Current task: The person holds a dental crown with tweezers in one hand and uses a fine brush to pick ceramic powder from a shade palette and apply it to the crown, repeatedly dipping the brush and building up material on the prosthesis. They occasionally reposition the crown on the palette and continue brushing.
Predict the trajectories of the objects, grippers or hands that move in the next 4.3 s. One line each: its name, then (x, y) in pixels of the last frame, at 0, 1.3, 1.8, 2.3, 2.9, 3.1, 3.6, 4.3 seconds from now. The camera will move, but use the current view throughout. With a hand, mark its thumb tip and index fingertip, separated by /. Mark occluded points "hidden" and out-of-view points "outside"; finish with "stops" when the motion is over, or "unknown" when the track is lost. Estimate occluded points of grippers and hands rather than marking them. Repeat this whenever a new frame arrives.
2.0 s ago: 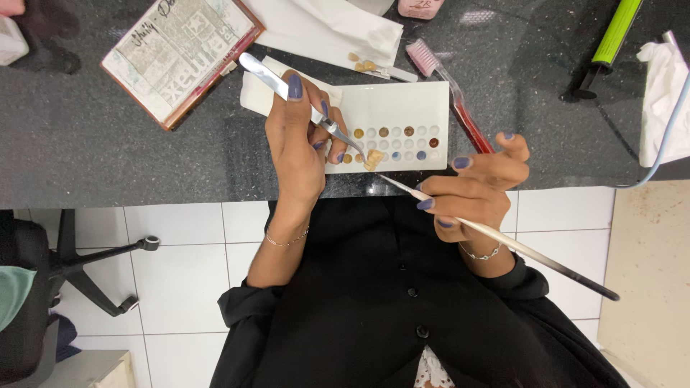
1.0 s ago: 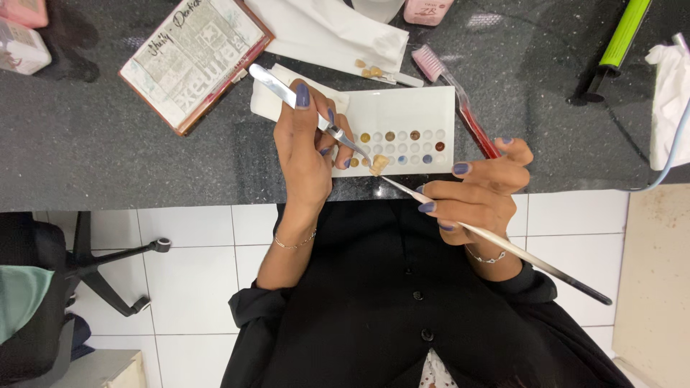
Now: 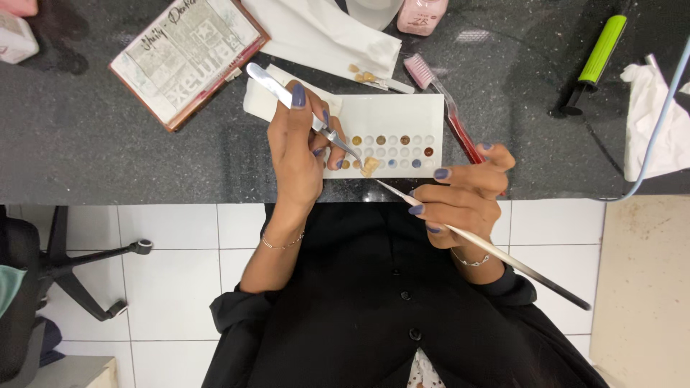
fine brush with white and black handle: (477, 239) (460, 244) (459, 245) (467, 241) (469, 241) (472, 242) (475, 235) (477, 240)
right hand: (430, 224)/(417, 211) (415, 228)/(405, 217) (416, 228)/(406, 218) (424, 221)/(416, 211) (422, 220)/(413, 207) (426, 221)/(415, 211) (431, 215)/(420, 203) (431, 222)/(423, 204)

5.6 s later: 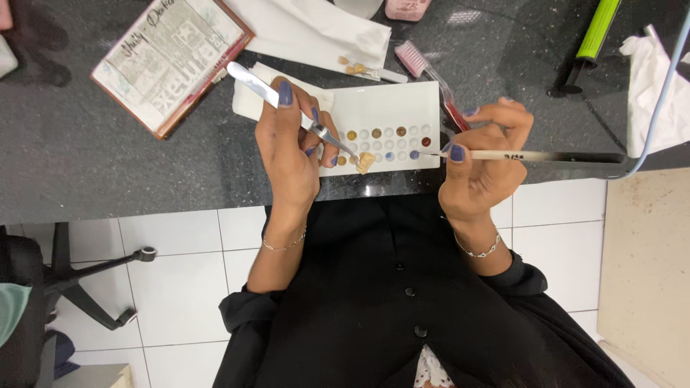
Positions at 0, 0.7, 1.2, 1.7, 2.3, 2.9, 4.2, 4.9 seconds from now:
curved metal tweezers: (298, 115) (299, 121) (293, 120) (304, 116) (306, 118) (308, 118) (315, 112) (317, 112)
beige dental crown: (365, 162) (362, 159) (361, 159) (371, 157) (372, 158) (372, 157) (379, 164) (380, 163)
fine brush with white and black handle: (515, 155) (500, 299) (531, 167) (505, 150) (497, 153) (501, 155) (492, 224) (498, 224)
left hand: (283, 92)/(309, 120) (285, 99)/(307, 111) (281, 99)/(303, 123) (297, 98)/(318, 120) (300, 102)/(322, 124) (304, 99)/(322, 124) (303, 91)/(327, 116) (304, 91)/(329, 114)
right hand: (455, 150)/(453, 149) (535, 295)/(538, 272) (499, 152)/(474, 137) (449, 147)/(443, 147) (441, 150)/(441, 149) (445, 149)/(442, 151) (453, 222)/(439, 197) (459, 221)/(447, 194)

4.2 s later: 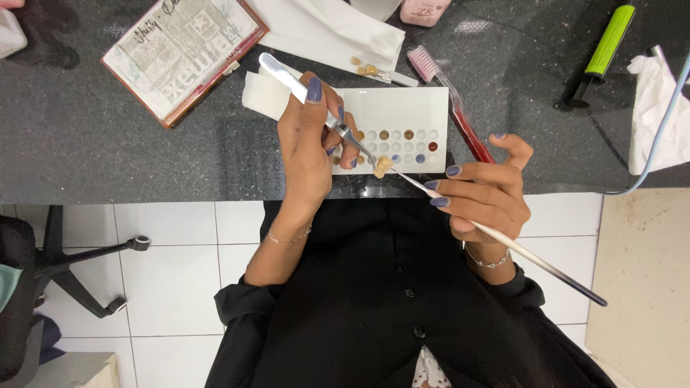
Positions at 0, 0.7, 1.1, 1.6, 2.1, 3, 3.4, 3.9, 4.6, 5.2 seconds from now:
curved metal tweezers: (322, 111) (325, 111) (322, 111) (322, 113) (328, 112) (297, 116) (262, 124) (273, 123) (279, 118) (280, 116)
beige dental crown: (383, 166) (384, 166) (382, 166) (384, 167) (383, 165) (365, 164) (333, 161) (340, 162) (343, 152) (344, 151)
fine brush with white and black handle: (492, 233) (497, 233) (493, 234) (498, 238) (496, 236) (456, 163) (396, 165) (400, 151) (413, 145) (412, 146)
small folded white tissue: (273, 97) (273, 97) (273, 97) (273, 97) (273, 97) (273, 97) (273, 97) (273, 97) (293, 101) (296, 101)
left hand: (312, 89)/(334, 115) (314, 89)/(336, 114) (314, 92)/(334, 116) (313, 92)/(333, 121) (318, 87)/(337, 115) (282, 98)/(308, 123) (240, 105)/(270, 125) (255, 105)/(283, 124) (261, 100)/(292, 120) (264, 96)/(293, 116)
right hand: (453, 228)/(440, 203) (459, 227)/(449, 200) (454, 230)/(442, 202) (458, 233)/(446, 207) (455, 226)/(445, 203) (431, 152)/(437, 148) (385, 163)/(379, 157) (392, 153)/(382, 142) (402, 145)/(399, 137) (402, 144)/(397, 136)

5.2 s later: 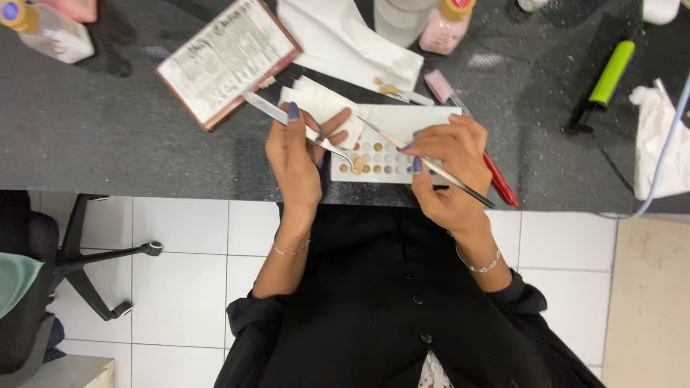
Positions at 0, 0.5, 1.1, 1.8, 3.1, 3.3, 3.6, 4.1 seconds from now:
curved metal tweezers: (303, 128) (302, 129) (304, 129) (304, 132) (337, 167) (337, 166) (336, 167) (335, 158)
beige dental crown: (360, 164) (358, 165) (358, 167) (360, 168) (396, 193) stops
fine brush with white and black handle: (425, 162) (427, 166) (456, 169) (484, 171) (520, 195) (520, 195) (522, 196) (538, 248)
small folded white tissue: (322, 111) (323, 110) (328, 112) (314, 99) stops
left hand: (290, 110)/(315, 129) (290, 112)/(314, 131) (292, 111)/(317, 133) (295, 111)/(315, 132) (341, 155)/(355, 172) (340, 154)/(354, 171) (340, 154)/(354, 171) (333, 145)/(348, 164)
right hand: (415, 160)/(411, 152) (415, 160)/(415, 157) (459, 182)/(441, 163) (467, 148)/(469, 144) (453, 175)/(453, 175) (454, 174)/(454, 174) (453, 174)/(455, 174) (468, 222)/(463, 212)

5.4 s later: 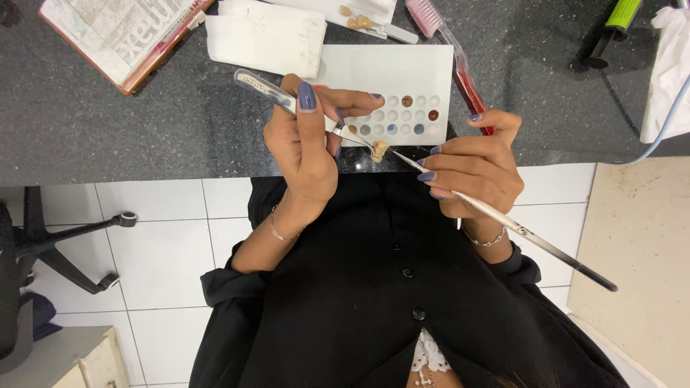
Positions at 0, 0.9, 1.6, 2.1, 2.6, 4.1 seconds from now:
beige dental crown: (379, 151) (376, 149) (378, 152) (378, 151) (376, 144) (393, 75)
fine brush with white and black handle: (496, 214) (487, 211) (483, 215) (481, 213) (478, 203) (489, 149)
left hand: (308, 94)/(329, 118) (305, 93)/(325, 113) (307, 95)/(327, 118) (309, 97)/(331, 119) (302, 87)/(325, 106) (282, 102)/(309, 90)
right hand: (424, 190)/(428, 177) (416, 183)/(420, 174) (420, 186)/(422, 180) (418, 183)/(422, 179) (415, 176)/(418, 171) (476, 144)/(487, 140)

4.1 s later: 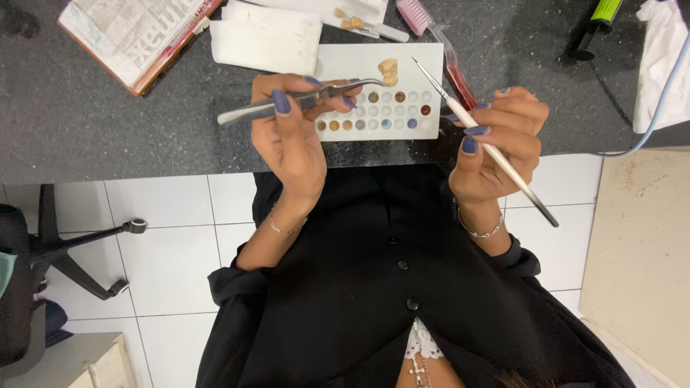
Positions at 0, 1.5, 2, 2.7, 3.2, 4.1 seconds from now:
beige dental crown: (388, 72) (386, 84) (386, 84) (386, 85) (379, 83) (336, 2)
fine brush with white and black handle: (484, 142) (481, 153) (483, 153) (480, 152) (554, 180) (494, 112)
left hand: (282, 100)/(308, 89) (276, 106)/(303, 94) (275, 107)/(302, 96) (277, 106)/(302, 97) (275, 107)/(297, 99) (316, 99)/(310, 62)
right hand: (471, 138)/(483, 133) (479, 158)/(495, 152) (481, 159)/(495, 153) (478, 159)/(494, 153) (516, 231)/(544, 210) (483, 109)/(497, 108)

